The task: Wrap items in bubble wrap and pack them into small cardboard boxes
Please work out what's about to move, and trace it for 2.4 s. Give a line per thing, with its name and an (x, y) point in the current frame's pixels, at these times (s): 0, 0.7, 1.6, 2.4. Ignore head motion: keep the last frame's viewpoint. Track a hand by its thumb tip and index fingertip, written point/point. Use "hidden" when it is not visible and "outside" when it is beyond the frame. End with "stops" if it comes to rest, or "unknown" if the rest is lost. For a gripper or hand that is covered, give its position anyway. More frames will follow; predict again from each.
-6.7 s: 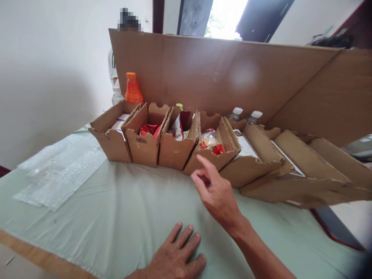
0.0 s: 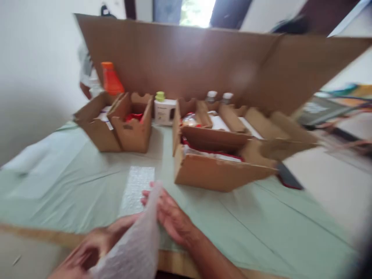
creased bubble wrap sheet: (137, 244) (137, 218) (52, 176) (52, 176)
long bubble wrap strip: hidden (40, 157) (59, 152) (40, 171)
right hand: (157, 204)/(148, 188) (147, 178)/(151, 170) (157, 182)/(159, 180) (120, 194)/(118, 172)

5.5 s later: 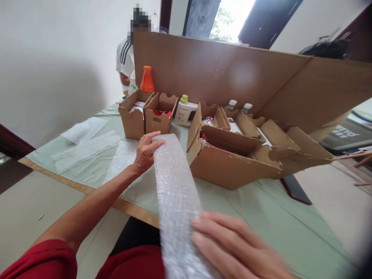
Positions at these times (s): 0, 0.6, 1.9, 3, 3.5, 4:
long bubble wrap strip: (177, 201) (165, 180) (164, 189) (163, 182) (186, 208) (223, 151)
left hand: (159, 147)/(165, 143) (151, 200)/(154, 182) (154, 197)/(159, 188) (155, 185)/(148, 173) (187, 197)/(177, 174) (197, 197)/(202, 186)
right hand: (194, 250)/(174, 233) (172, 189)/(169, 178) (172, 197)/(167, 193) (174, 190)/(168, 183) (215, 211)/(201, 202) (240, 142)/(237, 143)

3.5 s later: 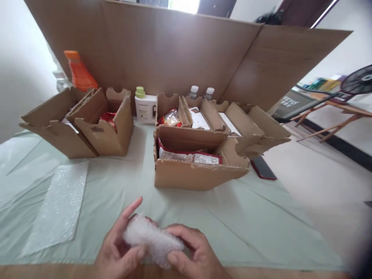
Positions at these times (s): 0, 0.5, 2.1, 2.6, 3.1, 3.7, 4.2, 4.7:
cardboard box with white and maroon pouch: (196, 160) (196, 160) (196, 160) (196, 160) (196, 160) (201, 161) (181, 158) (138, 179)
short bubble wrap sheet: (59, 205) (59, 205) (66, 196) outside outside stops
long bubble wrap strip: (152, 239) (189, 146) hidden hidden (152, 120) stops
left hand: (136, 245)/(133, 198) (160, 223)/(166, 205) (51, 200)/(48, 204) outside (33, 185)/(37, 169) (181, 182)/(164, 152) (144, 184)/(132, 156) (107, 182)/(108, 160)
right hand: (175, 259)/(162, 237) (201, 139)/(198, 140) unknown

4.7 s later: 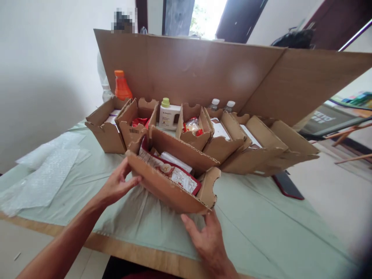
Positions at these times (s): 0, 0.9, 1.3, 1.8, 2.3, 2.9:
cardboard box with white and maroon pouch: (173, 172) (173, 155) (166, 138) (167, 131) (168, 131) (157, 126)
cardboard box with red packet: (138, 122) (138, 122) (138, 122) (138, 122) (138, 122) (133, 134)
right hand: (183, 211)/(192, 190) (183, 184)/(184, 181) (185, 178)/(181, 171) (193, 140)/(190, 140) (189, 142)/(190, 131) (141, 143)/(139, 145)

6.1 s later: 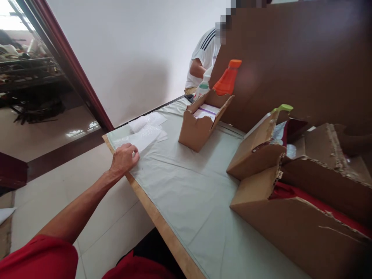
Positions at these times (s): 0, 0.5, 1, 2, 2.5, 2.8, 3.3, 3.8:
cardboard box with red packet: (308, 217) (308, 217) (308, 217) (308, 217) (308, 217) (308, 217) (308, 217) (326, 250)
short bubble wrap sheet: (138, 144) (193, 184) (193, 184) (193, 184) (189, 185) (155, 155) (172, 157) (172, 157)
creased bubble wrap sheet: hidden (138, 142) (139, 144) hidden hidden (233, 257) (213, 243) (213, 243)
left hand: (137, 152)/(139, 155) (156, 153)/(157, 150) (133, 142)/(127, 144) (189, 183)/(178, 185) (183, 171)/(179, 172) (152, 144)/(144, 145) (185, 178)/(186, 168) (285, 260)/(287, 230)

